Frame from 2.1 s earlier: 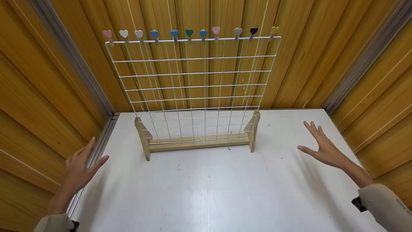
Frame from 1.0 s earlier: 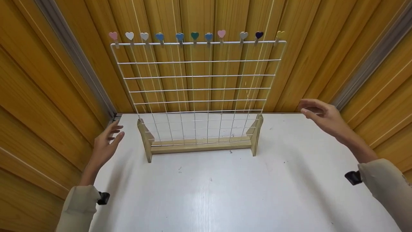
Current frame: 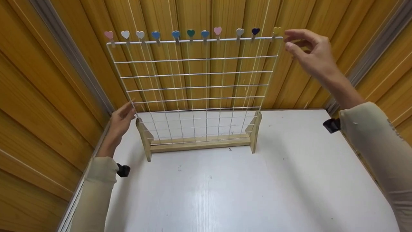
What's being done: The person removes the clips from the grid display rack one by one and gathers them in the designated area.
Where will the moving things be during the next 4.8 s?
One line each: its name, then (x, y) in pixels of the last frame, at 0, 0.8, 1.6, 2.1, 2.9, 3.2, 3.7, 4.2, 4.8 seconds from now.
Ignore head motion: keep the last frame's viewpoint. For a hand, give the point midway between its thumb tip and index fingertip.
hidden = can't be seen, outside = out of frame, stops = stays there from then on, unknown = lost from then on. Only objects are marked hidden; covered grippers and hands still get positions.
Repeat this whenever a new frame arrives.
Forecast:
yellow heart clip: (277, 32) (276, 32) (276, 33) (275, 34) (271, 37) (254, 62) (215, 119) (196, 159) (206, 169)
right hand: (290, 41) (281, 32) (277, 33) (276, 32) (273, 34) (256, 60) (217, 119) (197, 160) (208, 170)

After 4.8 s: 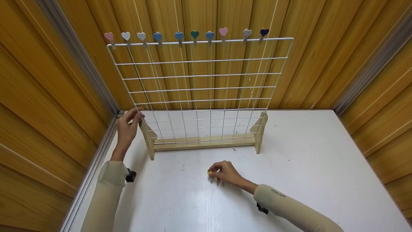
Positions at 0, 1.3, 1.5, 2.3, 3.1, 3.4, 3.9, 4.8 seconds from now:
right hand: (212, 176) (226, 151) (233, 134) (272, 52) (264, 34) (263, 32) (265, 34) (268, 33)

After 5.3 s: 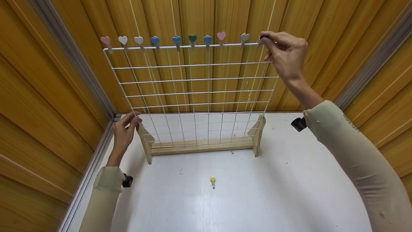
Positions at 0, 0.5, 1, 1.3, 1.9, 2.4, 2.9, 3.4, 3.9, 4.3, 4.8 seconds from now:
dark blue heart clip: (263, 39) (269, 38) (261, 63) (252, 90) (234, 155) (231, 176) (227, 182) (224, 181) (222, 182) stops
right hand: (265, 38) (271, 36) (265, 62) (255, 91) (236, 155) (234, 176) (230, 182) (225, 179) (224, 180) (224, 180) (227, 171)

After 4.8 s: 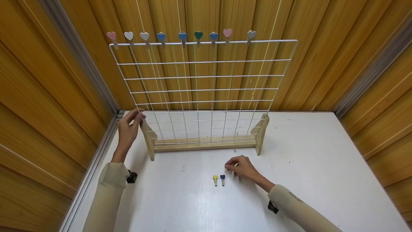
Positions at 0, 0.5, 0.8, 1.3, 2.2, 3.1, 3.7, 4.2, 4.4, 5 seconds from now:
white heart clip: (251, 36) (251, 36) (251, 36) (251, 36) (250, 35) (252, 33) (245, 66) (238, 106) (236, 121) (234, 152)
right hand: (228, 169) (238, 130) (252, 93) (257, 52) (249, 37) (255, 32) (246, 65) (240, 105) (238, 121) (237, 152)

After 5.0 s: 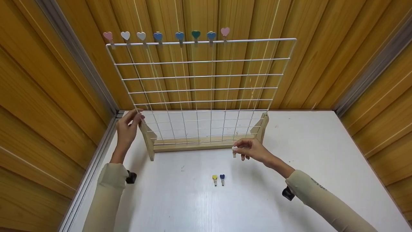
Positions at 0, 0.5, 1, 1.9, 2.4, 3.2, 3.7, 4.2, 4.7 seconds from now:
white heart clip: (234, 151) (230, 171) (231, 177) stops
right hand: (237, 152) (233, 171) (234, 176) (232, 177) (236, 167) (235, 112) (231, 74) (235, 34) (228, 37)

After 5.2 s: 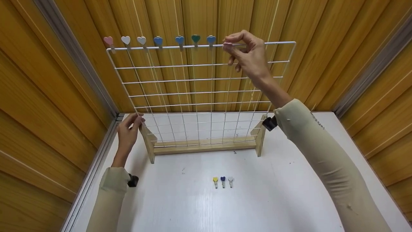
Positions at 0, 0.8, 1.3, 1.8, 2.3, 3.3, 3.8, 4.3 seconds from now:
pink heart clip: (227, 46) (231, 58) (226, 99) (228, 129) (238, 153) (243, 174) (240, 181) (238, 182)
right hand: (228, 46) (233, 58) (227, 100) (231, 130) (239, 153) (244, 175) (241, 181) (240, 181)

